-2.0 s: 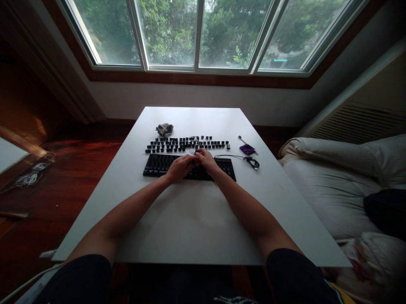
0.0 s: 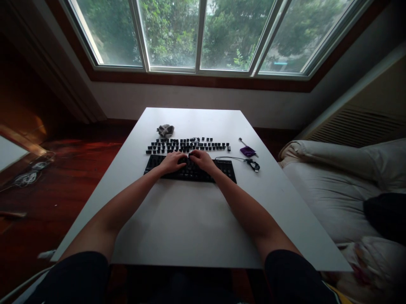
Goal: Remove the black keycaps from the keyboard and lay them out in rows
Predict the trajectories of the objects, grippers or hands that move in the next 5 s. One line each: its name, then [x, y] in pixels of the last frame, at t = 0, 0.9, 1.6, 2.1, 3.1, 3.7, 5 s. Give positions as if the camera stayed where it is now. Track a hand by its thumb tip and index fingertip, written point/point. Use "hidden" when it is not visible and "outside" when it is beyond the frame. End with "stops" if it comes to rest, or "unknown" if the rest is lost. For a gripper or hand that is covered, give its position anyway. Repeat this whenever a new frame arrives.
wire keycap puller: [190, 156] [190, 159] [195, 156] [200, 157] [204, 157] [204, 157] [195, 159]
black keycap: hidden hidden [192, 160] [196, 161] [194, 149] stops
left hand: [185, 164]/[187, 158] [183, 166]/[185, 162] [188, 166]/[192, 160] [194, 167]/[196, 164] [195, 152]/[194, 149] [194, 152]/[195, 150] [189, 167]/[193, 165]
right hand: [190, 157]/[190, 156] [191, 162]/[192, 161] [195, 154]/[199, 154] [200, 157]/[201, 157] [205, 154]/[207, 155] [205, 154]/[207, 155] [196, 163]/[197, 161]

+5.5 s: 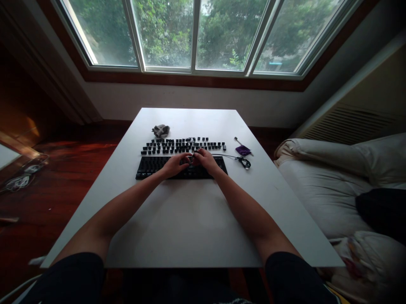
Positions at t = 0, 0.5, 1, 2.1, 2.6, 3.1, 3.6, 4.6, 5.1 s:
wire keycap puller: [193, 155] [194, 156] [196, 157] [203, 153] [202, 153] [204, 151] [206, 153] [196, 155] [195, 157]
black keycap: [191, 160] [192, 160] [195, 159] [193, 148] [193, 149] [195, 150] [191, 151] stops
left hand: [188, 165]/[193, 156] [190, 165]/[194, 163] [194, 163]/[196, 161] [192, 152]/[193, 149] [193, 152]/[193, 150] [194, 154]/[195, 155] [193, 169]/[194, 167] stops
right hand: [194, 154]/[197, 155] [194, 154]/[197, 154] [197, 155]/[199, 156] [205, 151]/[206, 151] [204, 153]/[205, 152] [205, 155]/[204, 150] [208, 149]/[204, 148] [201, 157]/[196, 157] [198, 157]/[194, 159]

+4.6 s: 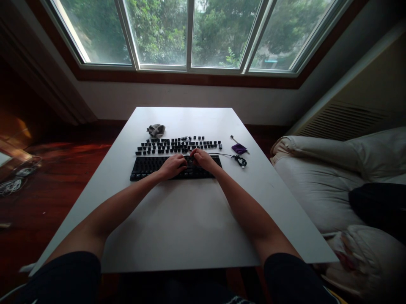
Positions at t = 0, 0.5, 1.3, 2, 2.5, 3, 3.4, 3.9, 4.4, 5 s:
wire keycap puller: [191, 155] [189, 157] [192, 159] [195, 156] [205, 151] [209, 148] [206, 146] [203, 145] [210, 150] [208, 157]
wide black keycap: hidden hidden hidden [188, 159] [194, 153] stops
left hand: [186, 168]/[187, 167] [187, 168]/[186, 166] [187, 167]/[186, 166] [186, 164]/[187, 163] [193, 153]/[192, 152] [195, 151]/[194, 150] [191, 151]/[191, 151] [193, 166]/[194, 166] [201, 172]/[202, 170] [204, 179]/[209, 170]
right hand: [195, 156]/[191, 157] [192, 157]/[189, 158] [194, 157]/[192, 162] [197, 155]/[194, 159] [209, 146]/[205, 151] [211, 143]/[208, 146] [208, 144]/[204, 142] [204, 148]/[205, 142] [209, 151]/[210, 149] [209, 161]/[209, 158]

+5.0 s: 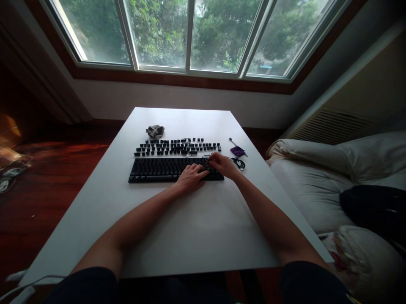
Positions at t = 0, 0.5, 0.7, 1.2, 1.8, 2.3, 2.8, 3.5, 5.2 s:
wire keycap puller: [209, 160] [215, 160] [218, 159] [222, 157] [221, 158] [223, 163] [224, 162] [225, 158] [223, 160]
black keycap: hidden hidden hidden [215, 163] [218, 163] [204, 151] stops
left hand: [205, 181]/[209, 172] [206, 180]/[209, 171] [207, 175]/[208, 168] [211, 169]/[213, 165] [214, 172]/[219, 169] [203, 154]/[205, 152] [202, 153]/[203, 151] [211, 164]/[211, 163] [215, 170]/[216, 166]
right hand: [210, 163]/[210, 161] [215, 162]/[217, 160] [218, 161]/[220, 160] [221, 159]/[223, 158] [221, 158]/[222, 158] [225, 159]/[226, 159] [226, 160]/[226, 159] [227, 157]/[225, 155] [223, 160]/[224, 160]

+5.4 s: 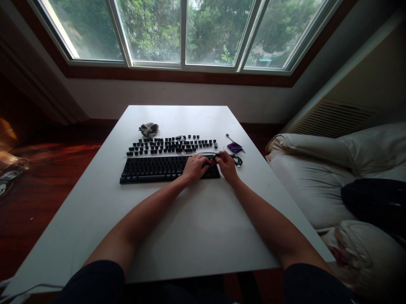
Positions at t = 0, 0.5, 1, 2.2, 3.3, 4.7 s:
black keycap: hidden [212, 163] [214, 163] [201, 147] stops
left hand: [209, 167]/[209, 164] [210, 168]/[215, 162] [212, 168]/[216, 166] [200, 150]/[201, 149] [209, 168]/[208, 164] [210, 167]/[212, 164]

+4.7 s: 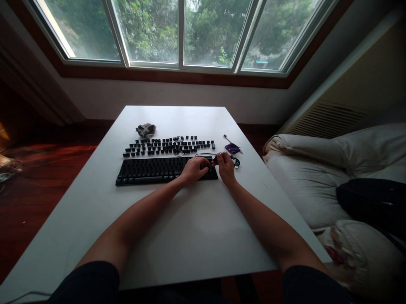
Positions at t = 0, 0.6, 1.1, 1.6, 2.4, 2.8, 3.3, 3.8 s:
black keycap: [211, 164] [213, 165] [213, 165] [200, 155] [201, 146] stops
left hand: [207, 168]/[209, 165] [209, 171]/[214, 167] [210, 171]/[214, 168] [201, 155]/[202, 153] [200, 150]/[201, 148] stops

